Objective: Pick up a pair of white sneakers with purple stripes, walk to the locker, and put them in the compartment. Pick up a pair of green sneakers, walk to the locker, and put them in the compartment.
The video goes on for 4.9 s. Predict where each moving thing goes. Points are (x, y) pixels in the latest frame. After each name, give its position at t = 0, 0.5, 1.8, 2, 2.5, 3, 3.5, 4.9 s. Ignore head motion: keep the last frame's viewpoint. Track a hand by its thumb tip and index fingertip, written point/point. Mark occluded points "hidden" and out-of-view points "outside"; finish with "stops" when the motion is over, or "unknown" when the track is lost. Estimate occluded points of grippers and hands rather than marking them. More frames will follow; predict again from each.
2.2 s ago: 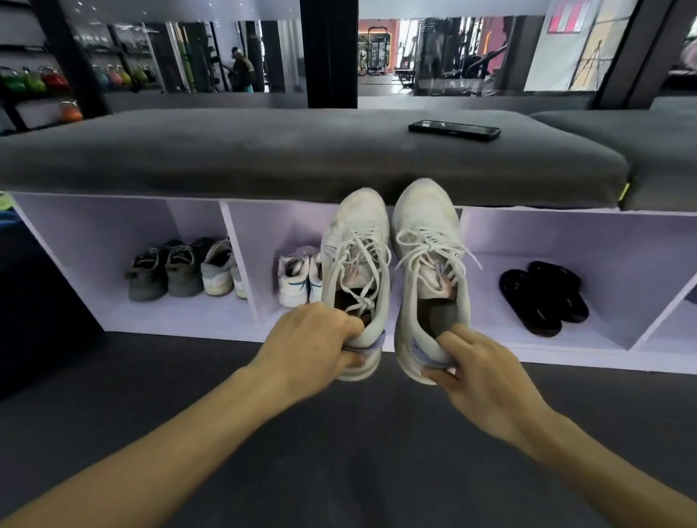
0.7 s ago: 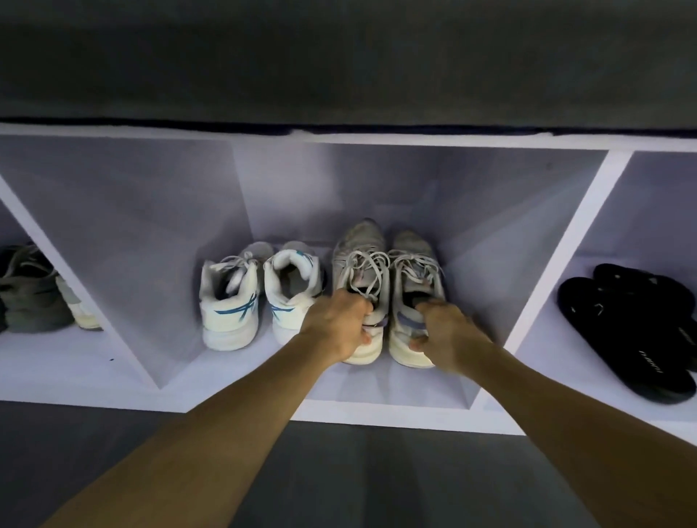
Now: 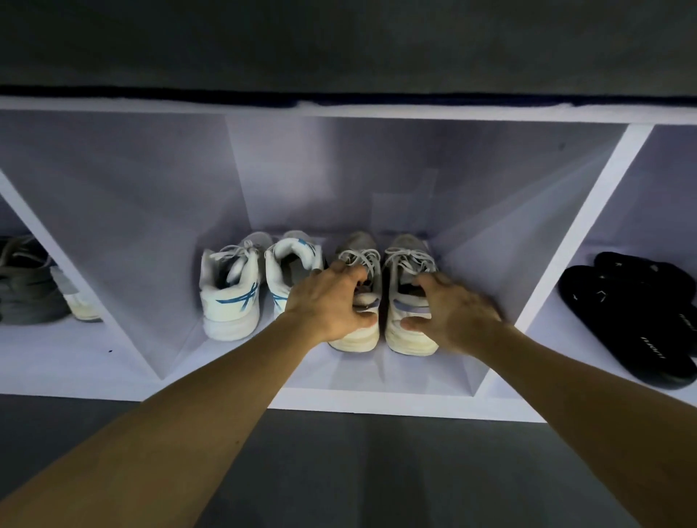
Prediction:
left hand: (377, 315)/(365, 276) (420, 326)/(393, 263) unknown
right hand: (399, 318)/(412, 277) (428, 317)/(440, 250) unknown

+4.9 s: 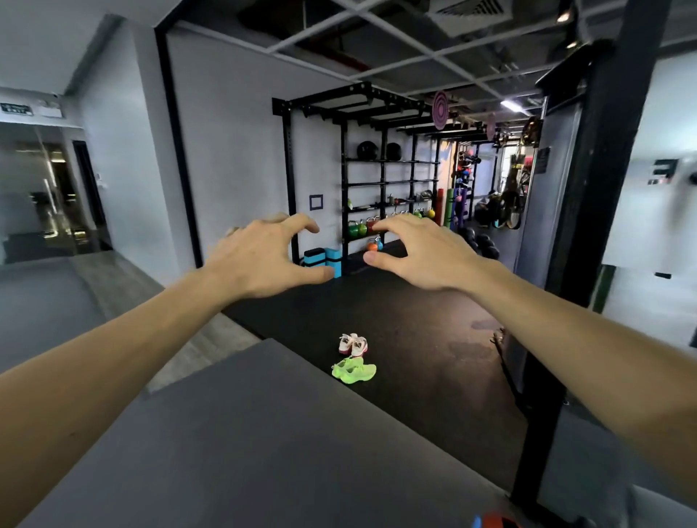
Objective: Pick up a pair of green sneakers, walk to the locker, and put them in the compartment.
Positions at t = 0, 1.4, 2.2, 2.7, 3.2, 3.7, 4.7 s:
left hand: (334, 263)/(317, 225) (329, 201)/(328, 192) (352, 198)/(355, 192) (365, 220)/(369, 216) (366, 279)/(369, 277) (352, 333)/(354, 332) (338, 367)/(335, 361)
right hand: (363, 249)/(371, 219) (340, 201)/(348, 195) (366, 196)/(374, 192) (375, 218)/(382, 214) (372, 280)/(379, 278) (357, 334)/(364, 335) (344, 370)/(345, 370)

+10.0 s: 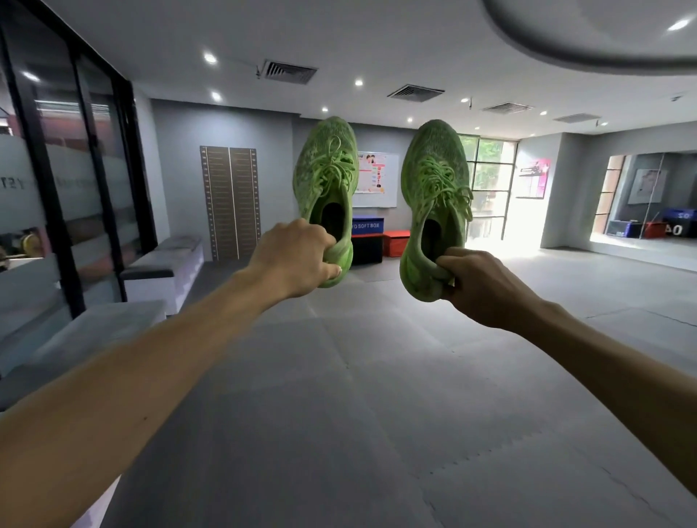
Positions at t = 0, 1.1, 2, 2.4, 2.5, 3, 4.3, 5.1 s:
neon green sneaker: (326, 198) (313, 188) (247, 192) (202, 188) (195, 189) (184, 189) (169, 260) (185, 351)
neon green sneaker: (435, 207) (348, 191) (266, 194) (218, 191) (209, 191) (194, 189) (168, 255) (185, 344)
left hand: (343, 264)/(322, 261) (316, 213)/(308, 211) (248, 212)/(246, 211) (208, 210)/(206, 209) (202, 210)/(201, 209) (192, 209)/(194, 209) (178, 274)/(182, 271) (196, 359)/(199, 358)
right hand: (437, 282)/(442, 283) (351, 220)/(351, 219) (272, 214)/(274, 213) (228, 214)/(231, 212) (219, 215)/(223, 212) (203, 211)/(210, 208) (178, 272)/(183, 268) (199, 351)/(200, 350)

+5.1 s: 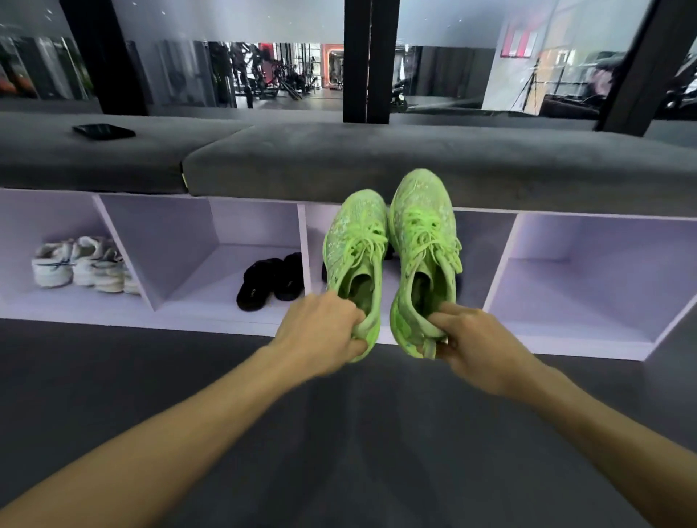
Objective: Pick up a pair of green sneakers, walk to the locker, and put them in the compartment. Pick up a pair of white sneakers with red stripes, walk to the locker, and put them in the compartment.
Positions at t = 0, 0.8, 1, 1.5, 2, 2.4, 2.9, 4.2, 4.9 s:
neon green sneaker: (356, 267) (343, 278) (345, 271) (354, 276) (354, 275) (354, 268) (354, 268) hidden hidden
neon green sneaker: (425, 261) (389, 273) (386, 268) (384, 277) (383, 277) (382, 271) (382, 271) hidden hidden
left hand: (362, 338)/(337, 336) (349, 317)/(336, 309) (351, 306)/(341, 299) (357, 301)/(354, 297) (364, 297)/(359, 285) (371, 291)/(363, 274) (373, 259)/(362, 239) unknown
right hand: (436, 345)/(440, 345) (392, 318)/(402, 311) (386, 308)/(397, 301) (384, 309)/(392, 302) (383, 304)/(386, 295) (379, 294)/(381, 274) (371, 251)/(376, 234) unknown

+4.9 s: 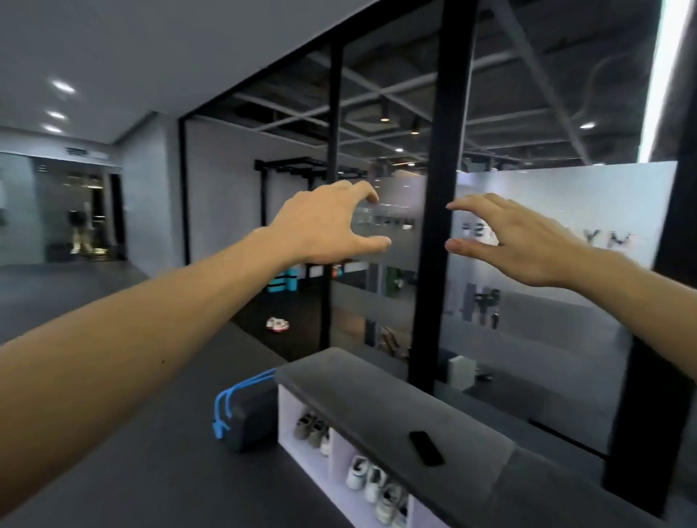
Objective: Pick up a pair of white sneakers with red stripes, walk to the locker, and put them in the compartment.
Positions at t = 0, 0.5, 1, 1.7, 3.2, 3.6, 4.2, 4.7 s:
left hand: (373, 238)/(362, 200) (111, 239)/(110, 217) (106, 233)/(104, 220) (125, 228)/(125, 221) (223, 219)/(224, 216) (239, 221)/(240, 219) (258, 225)/(260, 223) (272, 239)/(274, 238)
right hand: (433, 241)/(430, 206) (173, 240)/(185, 223) (141, 234)/(149, 226) (141, 226)/(149, 223) (230, 220)/(234, 218) (246, 222)/(249, 220) (262, 225)/(267, 225) (274, 238)/(279, 239)

